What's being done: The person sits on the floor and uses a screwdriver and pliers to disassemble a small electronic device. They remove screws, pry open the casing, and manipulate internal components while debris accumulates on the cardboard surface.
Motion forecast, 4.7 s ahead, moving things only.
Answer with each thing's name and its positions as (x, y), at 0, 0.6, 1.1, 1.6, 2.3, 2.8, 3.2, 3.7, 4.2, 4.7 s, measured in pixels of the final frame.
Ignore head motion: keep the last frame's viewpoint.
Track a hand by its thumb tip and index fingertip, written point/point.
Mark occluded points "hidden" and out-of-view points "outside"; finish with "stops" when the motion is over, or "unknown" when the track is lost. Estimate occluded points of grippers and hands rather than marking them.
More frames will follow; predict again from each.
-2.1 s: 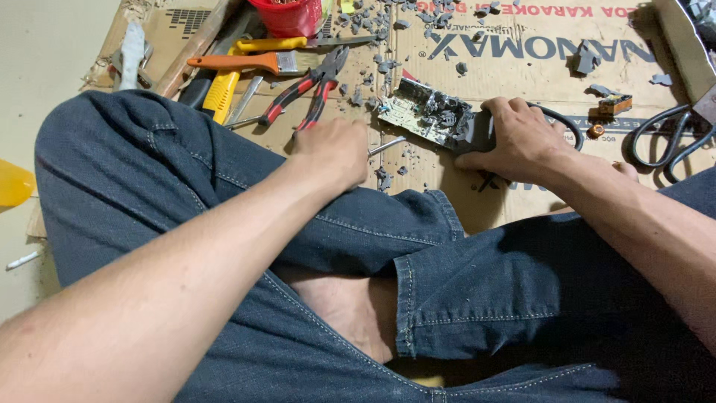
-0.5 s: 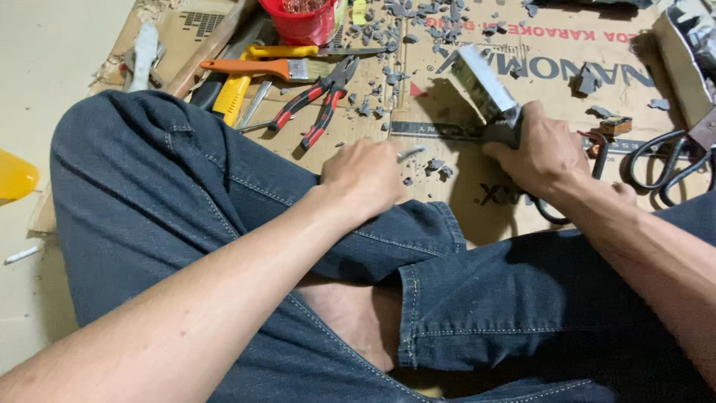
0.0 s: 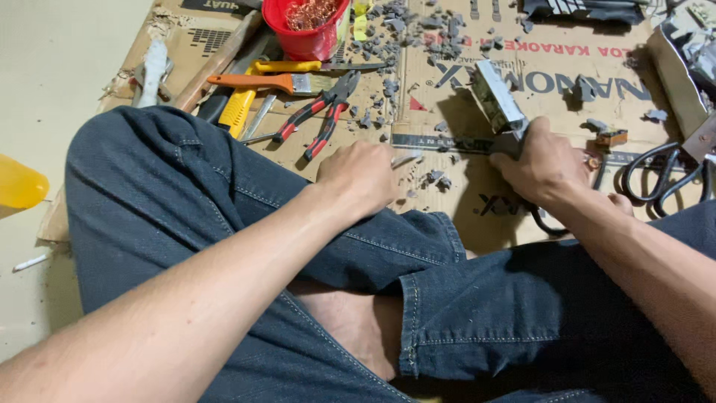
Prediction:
gray electronic device with exposed circuit board and black cord: (506, 121) (490, 126) (503, 128) (482, 145) (504, 132) (547, 124) (587, 106) (545, 113) (535, 115) (530, 120)
screwdriver with amber handle: (397, 162) (404, 186) stops
paintbrush with orange handle: (275, 83) (275, 83) (297, 100) (391, 134) (419, 137) (466, 120) (504, 198) (480, 117) (507, 92) (469, 134)
left hand: (386, 188)/(382, 185) (295, 101)/(277, 60) (278, 119)/(272, 108) (392, 142)/(391, 138) (408, 149)/(410, 154) (430, 110)/(411, 132) (475, 197)/(475, 195) (405, 122)/(412, 119) (407, 84)/(400, 105) (369, 123)/(385, 124)
right hand: (497, 157)/(528, 150) (476, 148)/(507, 150) (494, 137)/(516, 155) (475, 156)/(499, 165) (480, 139)/(491, 144) (556, 118)/(543, 131) (607, 93)/(578, 96) (566, 96)/(540, 111) (556, 96)/(525, 109) (552, 99)/(527, 113)

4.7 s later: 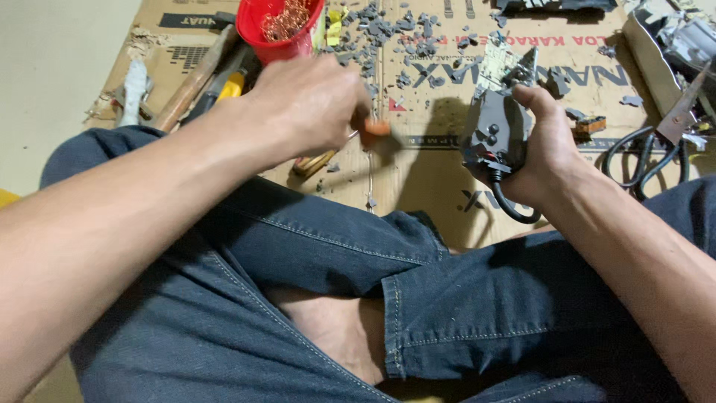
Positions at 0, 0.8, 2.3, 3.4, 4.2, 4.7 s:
gray electronic device with exposed circuit board and black cord: (500, 112) (500, 114) (513, 108) (579, 103) (470, 152) (437, 164)
paintbrush with orange handle: (374, 130) (351, 112) (349, 88) (469, 122) (340, 96) (284, 126)
left hand: (339, 125)/(356, 125) (338, 111)/(324, 119) (322, 82)/(339, 76) (429, 126)/(453, 126) (341, 121)/(322, 108) (344, 148)/(340, 138)
right hand: (519, 90)/(497, 105) (515, 89)/(497, 107) (570, 67)/(500, 105) (624, 63)/(557, 103) (464, 134)/(484, 161) (428, 161)/(449, 148)

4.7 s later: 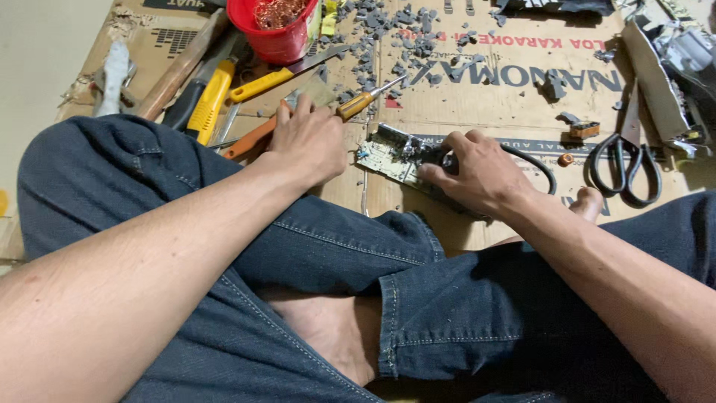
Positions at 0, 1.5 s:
screwdriver with amber handle: (369, 97) (397, 184)
left hand: (336, 149)/(332, 138) (384, 183)/(369, 203)
right hand: (421, 165)/(443, 152) (437, 207)/(456, 157)

